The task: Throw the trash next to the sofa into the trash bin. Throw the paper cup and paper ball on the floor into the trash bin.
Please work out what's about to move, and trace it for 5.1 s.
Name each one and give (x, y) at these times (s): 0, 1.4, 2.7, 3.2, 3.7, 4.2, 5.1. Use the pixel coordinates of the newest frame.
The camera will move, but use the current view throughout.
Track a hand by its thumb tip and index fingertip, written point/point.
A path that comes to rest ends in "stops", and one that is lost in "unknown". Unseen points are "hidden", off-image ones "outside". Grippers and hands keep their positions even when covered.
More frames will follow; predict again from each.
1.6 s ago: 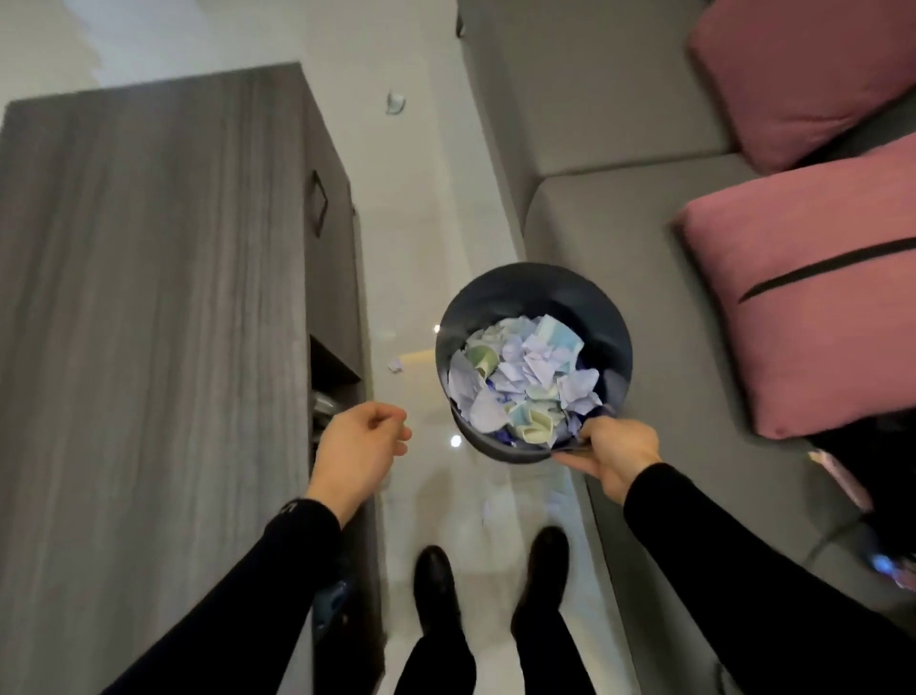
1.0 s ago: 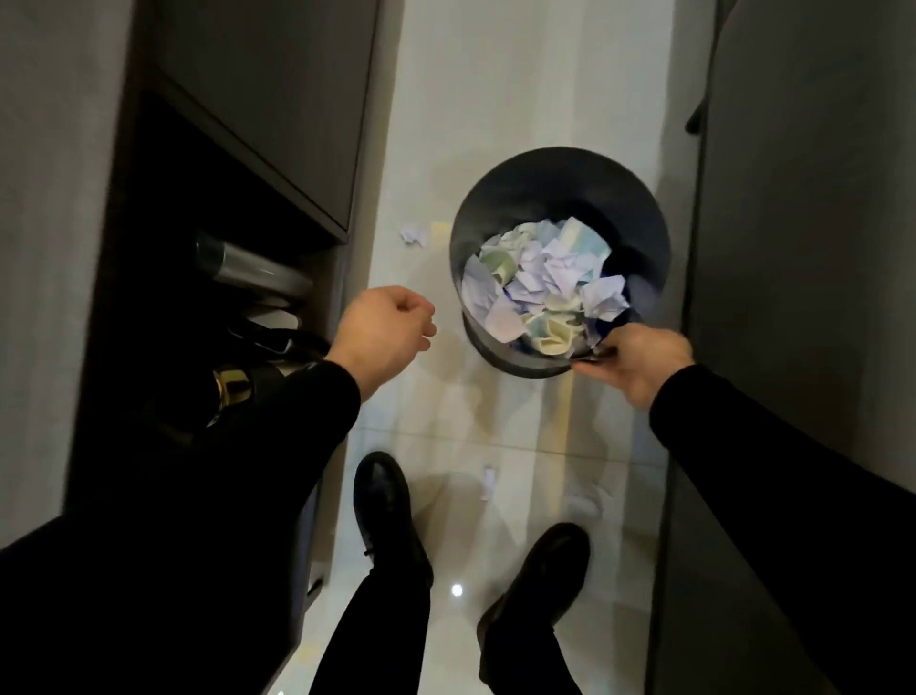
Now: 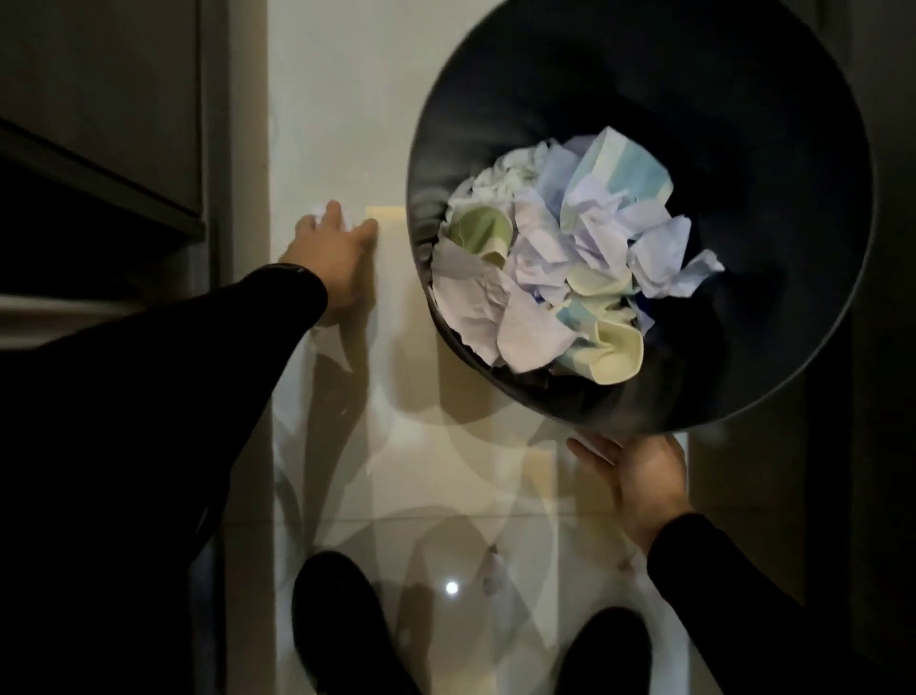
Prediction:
black round trash bin: (637, 215) (637, 215) outside hidden hidden hidden hidden
small white paper ball: (318, 215) (549, 571) hidden hidden hidden hidden hidden
small white paper scrap: (492, 570) (622, 560) hidden hidden hidden hidden hidden
left hand: (358, 266)/(354, 238) (538, 524)/(550, 541) unknown
right hand: (613, 431)/(605, 391) (657, 576)/(661, 602) unknown

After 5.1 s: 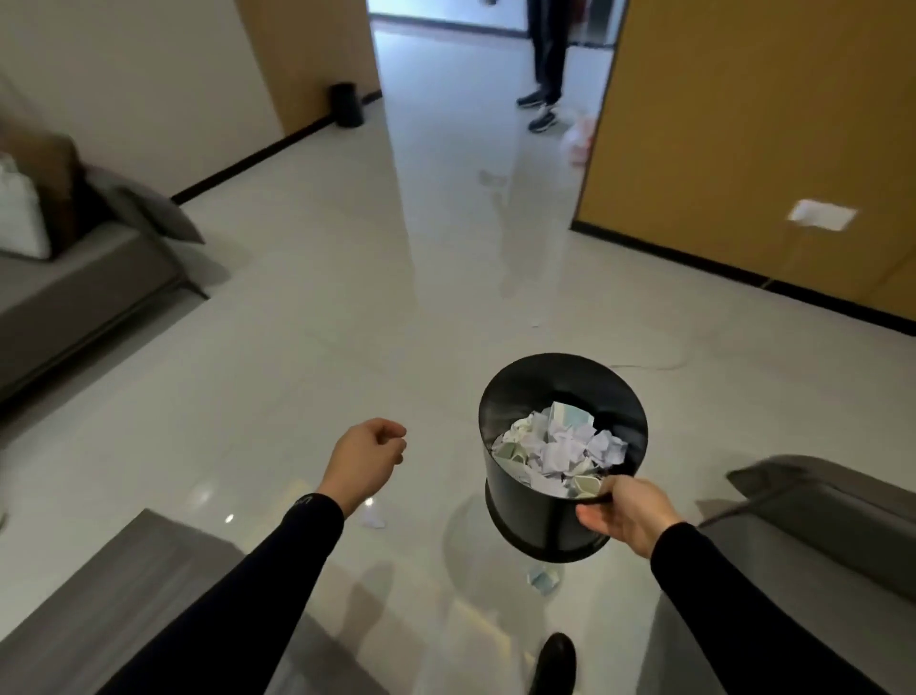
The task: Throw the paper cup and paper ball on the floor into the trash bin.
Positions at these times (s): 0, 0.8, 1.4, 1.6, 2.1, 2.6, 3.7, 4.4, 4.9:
black round trash bin: (561, 453) (473, 439) (473, 460) stops
blue and white paper cup: (544, 579) (544, 579) (544, 579) (544, 579) (535, 567) (410, 516) (422, 528) (466, 436) (459, 461)
blue and white paper cup: (362, 476) (362, 476) (362, 476) (362, 476) (362, 476) (362, 476) (372, 496) (447, 433) (456, 443)
crumpled white paper wad: (372, 519) (372, 519) (372, 519) (372, 519) (372, 519) (382, 523) (380, 506) (444, 423) hidden
left hand: (396, 444)/(404, 435) (407, 455)/(411, 454) (407, 478)/(412, 478) (415, 485)/(420, 486) (394, 542)/(396, 543) (375, 528)/(381, 522) (370, 503)/(366, 503) (447, 431)/(442, 428) (435, 467)/(436, 462)
right hand: (601, 496)/(589, 486) (492, 460)/(488, 462) (479, 477)/(489, 492) (518, 528)/(538, 530) (521, 567)/(536, 566) (404, 515)/(409, 510) (415, 524)/(421, 521) (462, 442)/(467, 434) (482, 470)/(484, 481)

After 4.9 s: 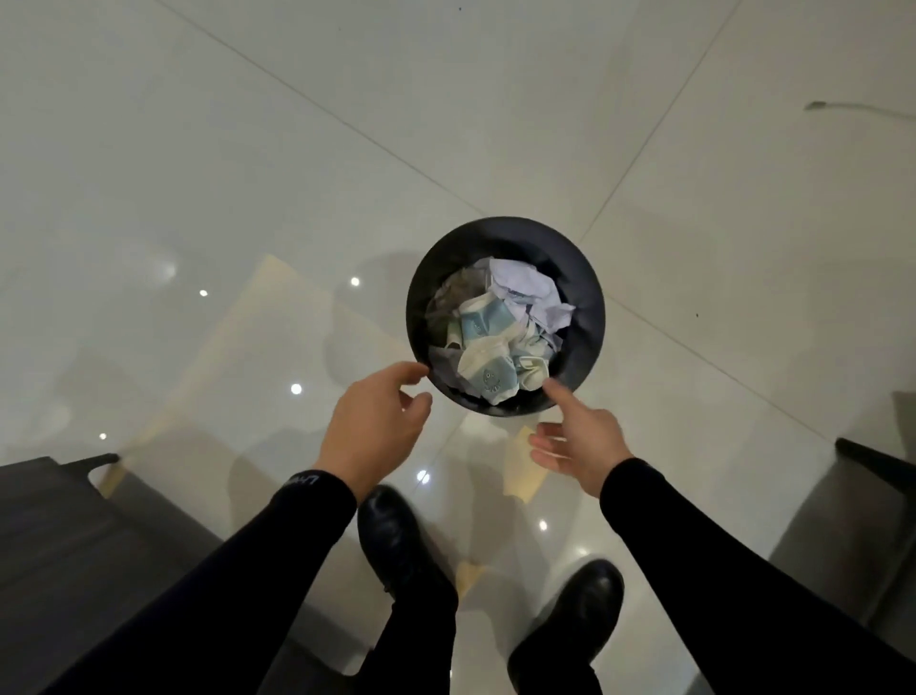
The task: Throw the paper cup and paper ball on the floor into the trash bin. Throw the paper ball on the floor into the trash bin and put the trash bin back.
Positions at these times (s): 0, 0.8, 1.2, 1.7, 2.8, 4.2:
black round trash bin: (505, 317) outside hidden hidden outside outside
right hand: (542, 383)/(545, 410) outside unknown

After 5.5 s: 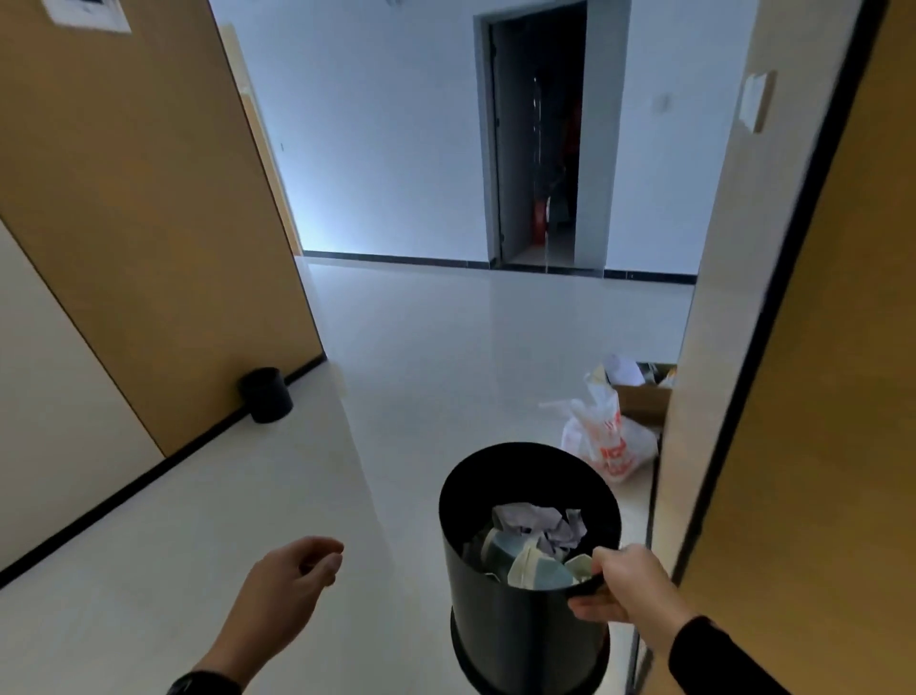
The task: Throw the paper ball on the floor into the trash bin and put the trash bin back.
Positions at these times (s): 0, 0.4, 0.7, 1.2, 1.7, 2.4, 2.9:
black round trash bin: (530, 566) (520, 442) (518, 406) (569, 397) (590, 426) (599, 537) (596, 556)
left hand: (338, 564)/(348, 559) (374, 412)/(380, 408) (413, 351)/(418, 349) (518, 310)/(521, 311) (588, 359)/(590, 358) (595, 468)/(594, 469) (593, 483)/(591, 484)
right hand: (592, 568)/(583, 578) (564, 435)/(556, 435) (551, 404)/(545, 404) (580, 405)/(576, 408) (581, 442)/(583, 448) (566, 541)/(580, 556) (562, 561)/(576, 583)

